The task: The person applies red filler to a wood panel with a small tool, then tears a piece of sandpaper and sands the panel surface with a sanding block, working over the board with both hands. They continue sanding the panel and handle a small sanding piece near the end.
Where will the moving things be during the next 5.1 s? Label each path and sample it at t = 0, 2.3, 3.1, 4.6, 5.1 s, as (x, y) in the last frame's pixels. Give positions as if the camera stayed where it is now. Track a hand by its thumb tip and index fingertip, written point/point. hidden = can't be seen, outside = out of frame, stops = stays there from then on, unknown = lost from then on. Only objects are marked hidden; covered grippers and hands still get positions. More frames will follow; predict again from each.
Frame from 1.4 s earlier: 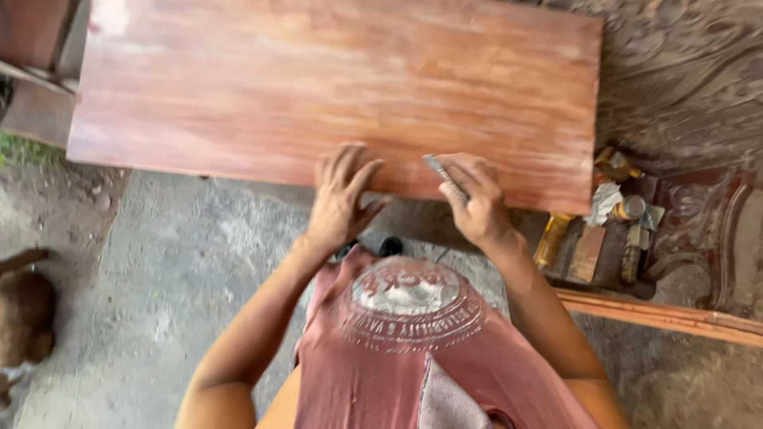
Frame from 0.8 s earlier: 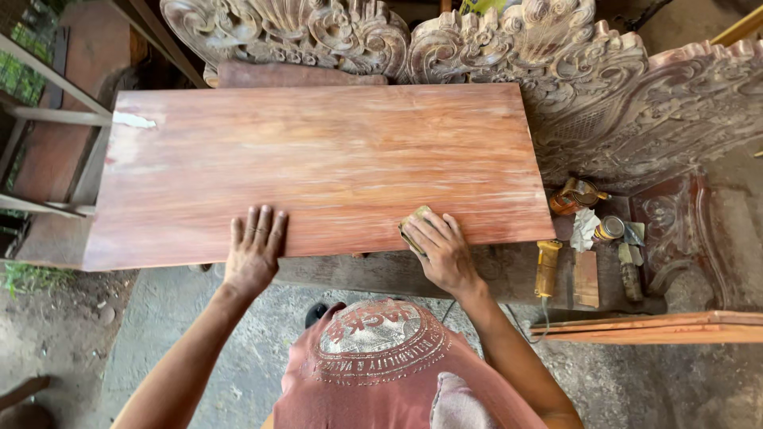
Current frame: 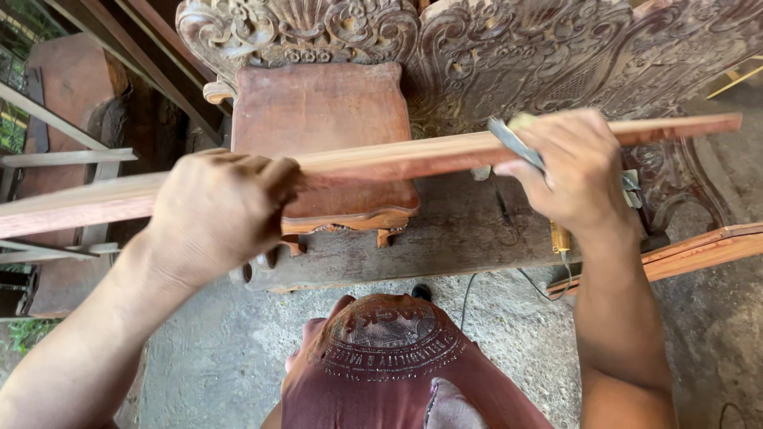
large reddish wood panel: (370, 164) (361, 101) (342, 173) (330, 191) (330, 191)
dark sanding block with yellow-green sandpaper: (520, 141) hidden hidden (401, 214) (496, 193)
left hand: (281, 202)/(276, 192) (251, 90)/(208, 66) (168, 246)/(179, 242) (364, 147)/(340, 121) (362, 144)/(343, 121)
right hand: (493, 164)/(513, 135) (639, 42)/(629, 39) (580, 125)/(577, 146) (425, 228)/(423, 212) (477, 202)/(488, 184)

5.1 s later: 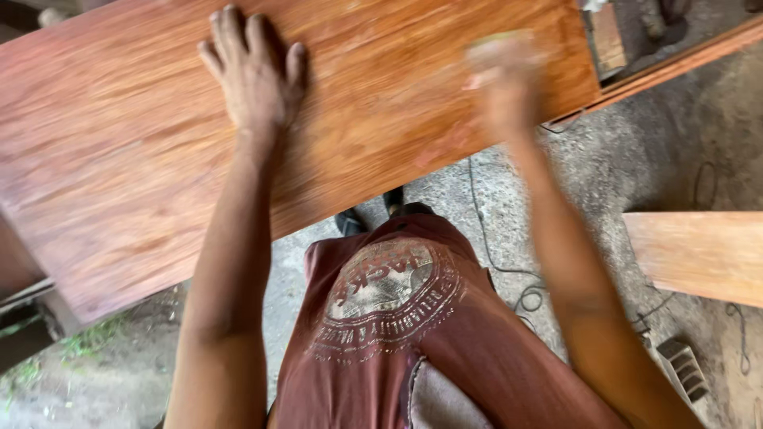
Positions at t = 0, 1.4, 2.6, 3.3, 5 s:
large reddish wood panel: (280, 119) (280, 119) (368, 113) (387, 91) (320, 81)
dark sanding block with yellow-green sandpaper: (503, 52) (528, 87) (479, 47) (513, 21) (309, 0)
left hand: (298, 45)/(253, 16) (281, 50)/(250, 21) (555, 135)/(501, 92) (516, 109)/(476, 81) (185, 233)/(151, 226)
right hand: (478, 73)/(489, 43) (513, 106)/(512, 85) (471, 40)/(479, 45) (510, 7)/(506, 5) (313, 31)/(289, 8)

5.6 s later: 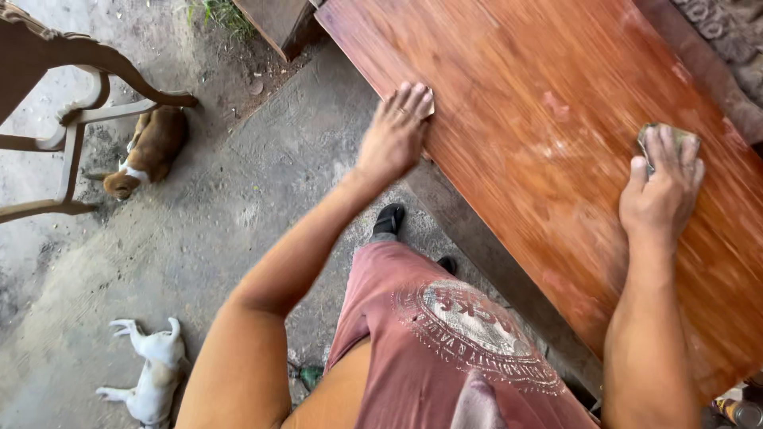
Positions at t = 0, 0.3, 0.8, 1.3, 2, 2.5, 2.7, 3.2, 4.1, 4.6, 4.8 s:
dark sanding block with yellow-green sandpaper: (668, 148) (670, 150) (677, 160) (636, 174) stops
small pale sandpaper piece: (426, 106) (402, 85) (481, 185) (469, 187) (436, 107) (454, 115) (482, 163) (428, 108) (459, 146) (436, 136) (435, 130)
left hand: (381, 65)/(380, 41) (372, 70)/(370, 47) (446, 187)/(457, 171) (437, 183)/(439, 170) (327, 52)/(324, 28) (340, 66)/(345, 39) (343, 70)/(347, 42) (335, 60)/(345, 42) (325, 58)/(347, 48) (310, 46)/(339, 44) (313, 47)/(347, 50)
right hand: (636, 163)/(648, 137) (643, 168)/(650, 141) (651, 170)/(658, 155) (454, 197)/(474, 166) (376, 87)/(371, 53) (376, 86)/(377, 65) (386, 93)/(381, 71) (369, 75)/(360, 46) (368, 80)/(362, 53) (357, 78)/(355, 55) (356, 72)/(355, 52)

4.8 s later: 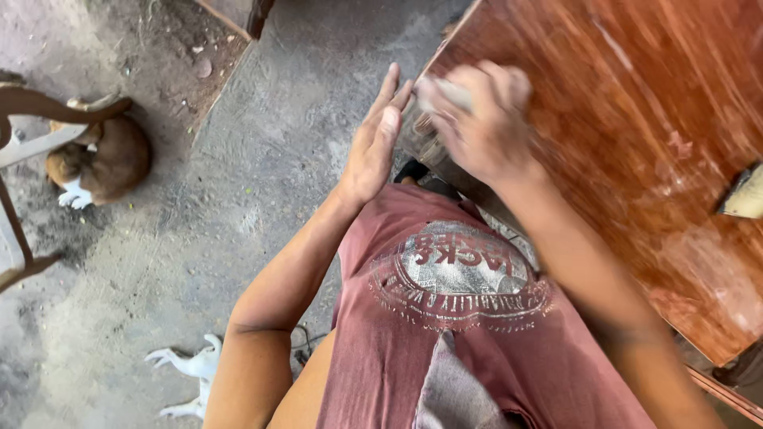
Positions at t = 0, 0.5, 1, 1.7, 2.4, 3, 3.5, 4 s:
small pale sandpaper piece: (448, 95) (476, 110) (448, 88) (431, 80) (470, 101) (479, 102) hidden hidden
left hand: (390, 110)/(406, 81) (399, 107)/(415, 97) (409, 114)/(412, 84) (393, 101)/(408, 87) (370, 97)/(377, 91) (367, 100)/(369, 89) (331, 37)/(330, 13) (467, 174)/(485, 98)
right hand: (434, 119)/(429, 94) (454, 126)/(455, 99) (438, 113)/(430, 83) (431, 117)/(423, 87) (457, 123)/(449, 96) (467, 129)/(462, 107) (539, 218)/(544, 199) (593, 260)/(606, 242)

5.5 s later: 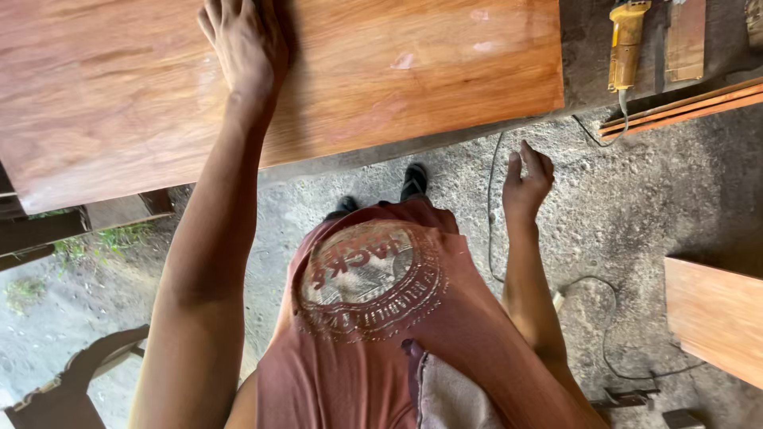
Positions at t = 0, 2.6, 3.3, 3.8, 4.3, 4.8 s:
dark sanding block with yellow-green sandpaper: hidden (508, 98) (483, 118) (388, 112) (273, 132) (366, 197)
right hand: (515, 152)/(523, 139) (491, 115)/(487, 91) (415, 133)/(408, 109) (377, 136)/(382, 109) (287, 151)/(275, 144) (410, 200)/(411, 197)

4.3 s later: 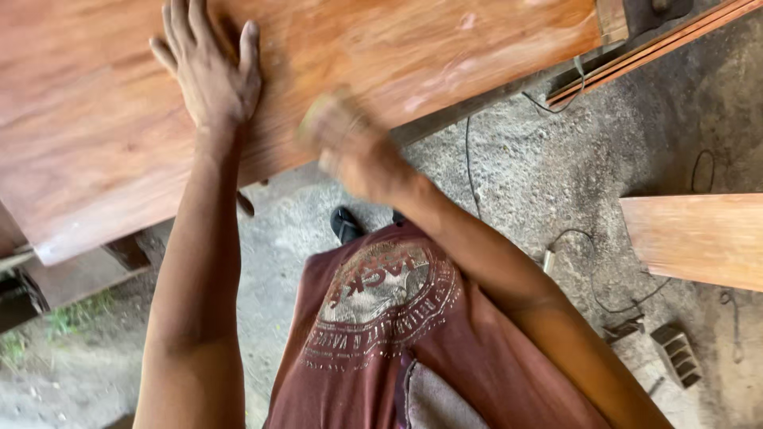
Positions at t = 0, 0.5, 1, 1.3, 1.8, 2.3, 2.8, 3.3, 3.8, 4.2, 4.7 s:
large reddish wood panel: (274, 83) (274, 83) (301, 71) (292, 73) (307, 63) (264, 62) stops
dark sanding block with yellow-green sandpaper: (330, 117) (438, 162) (413, 63) (363, 98) (274, 0) outside outside outside stops
small pale sandpaper piece: hidden hidden hidden hidden (613, 41) (531, 23) (529, 21) (460, 60) (525, 27) (469, 54) hidden
left hand: (248, 26)/outside (445, 162)/(441, 137) (407, 75)/(404, 30) (364, 105)/(359, 60) outside outside outside outside stops
right hand: (349, 133)/(339, 126) (468, 161)/(466, 159) (461, 70)/(462, 68) (480, 55)/(479, 51) (582, 65)/(595, 39) (470, 52)/(470, 38) (483, 46)/(477, 42) (467, 63)/(466, 66) (498, 43)/(493, 41) (479, 48)/(472, 57) (530, 15)/(525, 13)

